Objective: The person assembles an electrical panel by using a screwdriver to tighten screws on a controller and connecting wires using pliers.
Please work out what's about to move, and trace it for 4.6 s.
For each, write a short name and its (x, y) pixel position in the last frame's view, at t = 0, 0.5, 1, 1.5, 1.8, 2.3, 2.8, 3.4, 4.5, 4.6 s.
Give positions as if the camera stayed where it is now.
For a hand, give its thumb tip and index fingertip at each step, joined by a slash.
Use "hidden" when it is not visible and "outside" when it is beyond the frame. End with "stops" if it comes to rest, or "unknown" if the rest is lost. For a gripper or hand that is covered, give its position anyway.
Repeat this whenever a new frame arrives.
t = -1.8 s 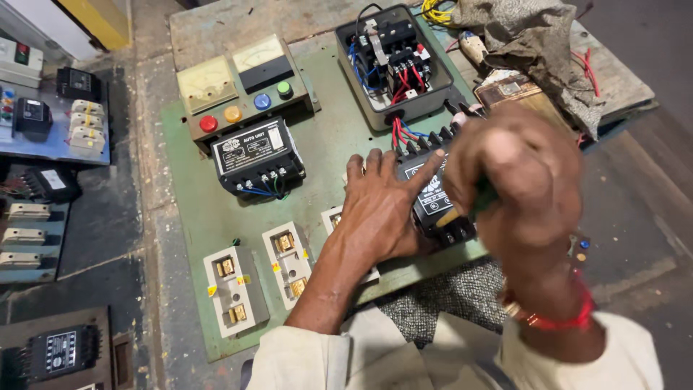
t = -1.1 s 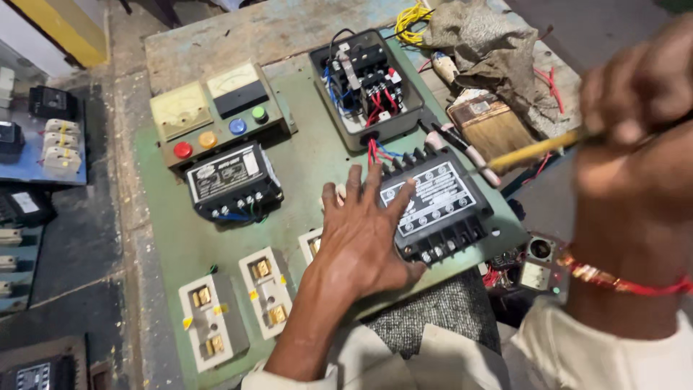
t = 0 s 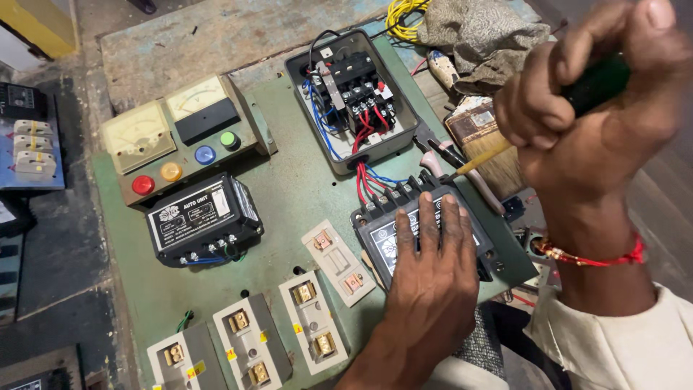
screwdriver with green handle and yellow shaft: (552, 110) (523, 140) (495, 127) (500, 136) (502, 137) (535, 127) (527, 139) (558, 117) (554, 111) (552, 105)
left hand: (457, 273)/(457, 211) (462, 278)/(459, 213) (451, 291)/(455, 214) (459, 281)/(456, 210) (461, 294)/(455, 214) (460, 283)/(457, 212) (460, 287)/(460, 213) (464, 306)/(460, 215) (466, 278)/(459, 212) (455, 281)/(459, 212)
right hand: (661, 39)/(573, 103) (636, 68)/(580, 83) (510, 82)/(521, 44) (535, 94)/(492, 65) (556, 63)/(509, 88) (648, 45)/(585, 62) (588, 82)/(558, 79) outside/(580, 99) (601, 40)/(553, 107) (608, 16)/(554, 98)

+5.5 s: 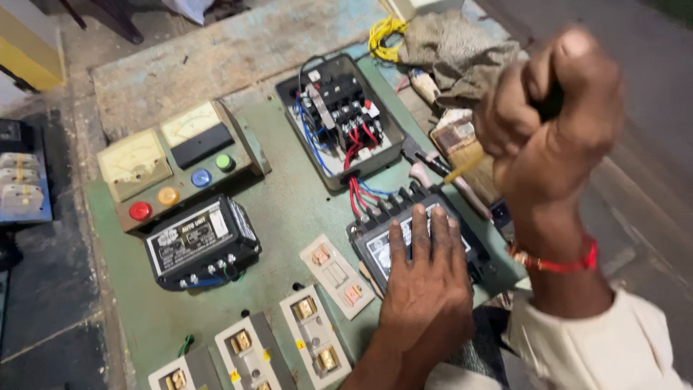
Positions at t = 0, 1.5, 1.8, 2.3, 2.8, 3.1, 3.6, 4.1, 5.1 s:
screwdriver with green handle and yellow shaft: (520, 128) (500, 257) (508, 257) (506, 259) (511, 260) (561, 301) (527, 300) (483, 359) (432, 368)
left hand: (458, 280)/(446, 220) (405, 339)/(397, 235) (399, 329)/(388, 241) (398, 334)/(380, 244) (404, 339)/(376, 241) (406, 345)/(373, 244) (405, 336)/(375, 245) (401, 335)/(377, 253) (404, 337)/(407, 312)
right hand: (584, 49)/(541, 112) (458, 276)/(473, 227) (466, 273)/(472, 225) (466, 275)/(473, 227) (466, 272)/(470, 226) (540, 239)/(526, 234) (642, 239)/(595, 262) (565, 335)/(506, 324) (483, 374)/(465, 304)

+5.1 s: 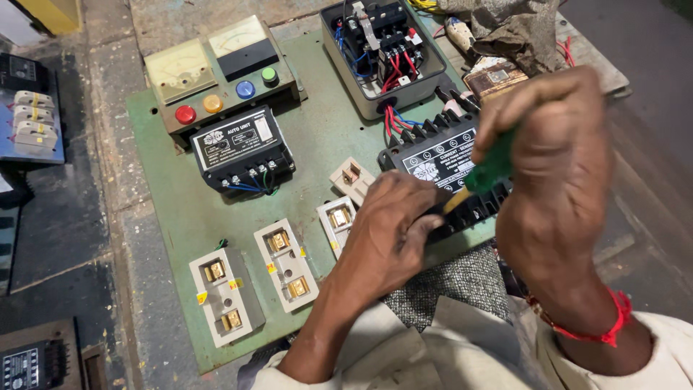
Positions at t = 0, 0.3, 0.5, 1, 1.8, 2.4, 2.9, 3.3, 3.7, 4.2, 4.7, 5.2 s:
screwdriver with green handle and yellow shaft: (485, 174) (495, 167) (515, 164) (497, 158) (517, 172) (507, 168) (497, 160) (478, 167) (483, 168) (495, 161) (493, 173) (493, 170)
left hand: (433, 221)/(438, 200) (438, 208)/(447, 204) (438, 208)/(448, 197) (448, 211)/(457, 195) (402, 216)/(405, 207) (412, 233)/(415, 199) (408, 228)/(415, 201) (413, 225)/(420, 197) (426, 220)/(443, 210) (438, 212)/(444, 209) (448, 210)/(439, 205) (438, 214)/(445, 209)
right hand: (545, 134)/(516, 131) (536, 119)/(504, 141) (641, 125)/(525, 177) (462, 194)/(462, 183) (469, 203)/(491, 193) (466, 198)/(477, 188) (458, 200)/(460, 188) (451, 207)/(457, 195) (446, 211)/(453, 191) (457, 201)/(460, 178) (455, 207)/(454, 186) (461, 205)/(459, 181)

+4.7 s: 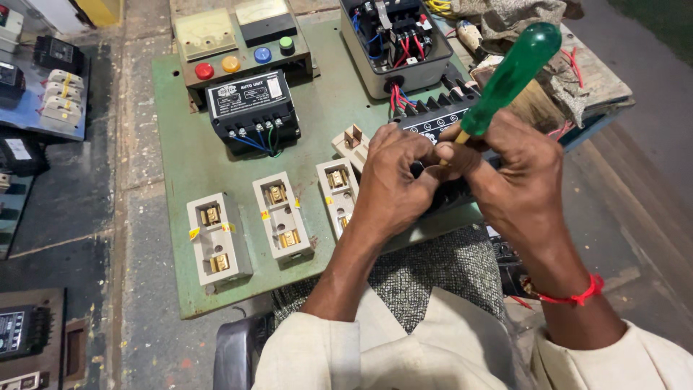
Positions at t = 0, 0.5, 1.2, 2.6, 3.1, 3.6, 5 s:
screwdriver with green handle and yellow shaft: (481, 116) (480, 112) (481, 120) (557, 202) (535, 284) (502, 284) (481, 288)
left hand: (440, 170)/(433, 166) (431, 171)/(438, 166) (444, 174)/(431, 167) (474, 198)/(460, 190) (417, 208)/(414, 159) (418, 201)/(407, 152) (417, 201)/(407, 157)
right hand: (445, 147)/(446, 130) (451, 144)/(450, 124) (447, 151)/(444, 134) (591, 220)/(575, 197) (539, 296)/(528, 267) (497, 298)/(494, 260) (478, 308)/(481, 258)

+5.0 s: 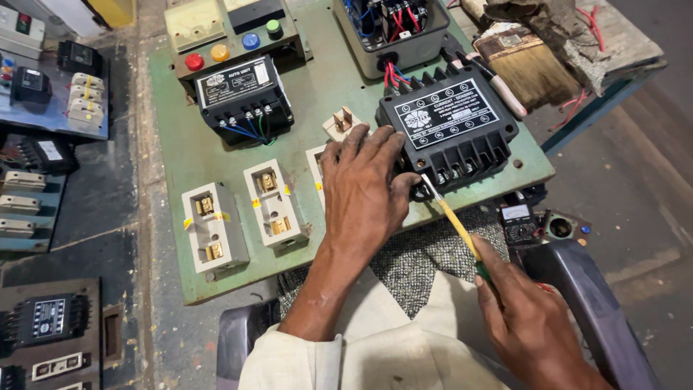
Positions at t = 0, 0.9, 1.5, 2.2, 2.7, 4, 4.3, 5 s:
screwdriver with green handle and yellow shaft: (482, 266) (482, 269) (500, 259) (492, 264) (486, 263) (473, 270) (473, 270) (479, 273)
left hand: (412, 180)/(398, 134) (415, 182)/(400, 136) (416, 178)/(399, 133) (414, 180)/(401, 136) (416, 179)/(401, 134) (417, 183)/(406, 162) (416, 179)/(412, 154) (409, 177)/(409, 153)
right hand: (481, 287)/(481, 236) (480, 287)/(479, 236) (506, 284)/(499, 231) (490, 284)/(493, 234) (479, 275)/(482, 222) (464, 282)/(473, 241) (461, 278)/(473, 244) (474, 286)/(480, 251)

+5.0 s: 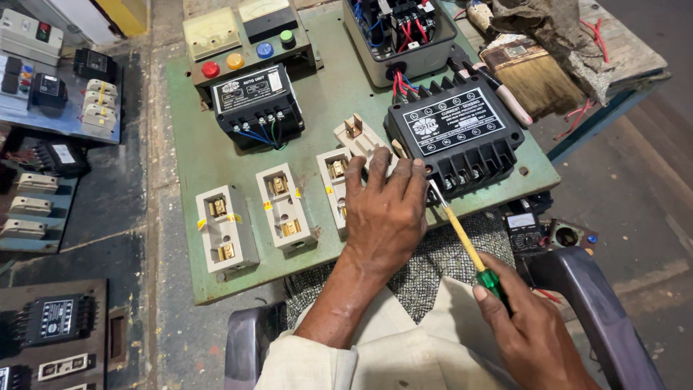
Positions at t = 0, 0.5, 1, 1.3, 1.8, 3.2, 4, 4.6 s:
screwdriver with green handle and yellow shaft: (486, 278) (524, 261) (566, 209) (590, 169) (541, 135) (465, 96) (472, 100) (462, 95)
left hand: (418, 182)/(417, 159) (424, 182)/(416, 161) (426, 184)/(419, 158) (427, 195)/(417, 152) (410, 225)/(414, 154) (406, 204)/(408, 151) stops
right hand: (481, 292)/(487, 257) (522, 276)/(534, 252) (589, 238)/(611, 216) (653, 167)/(676, 153) (577, 124)/(634, 79) (464, 67)/outside (459, 73)/outside (451, 75)/outside

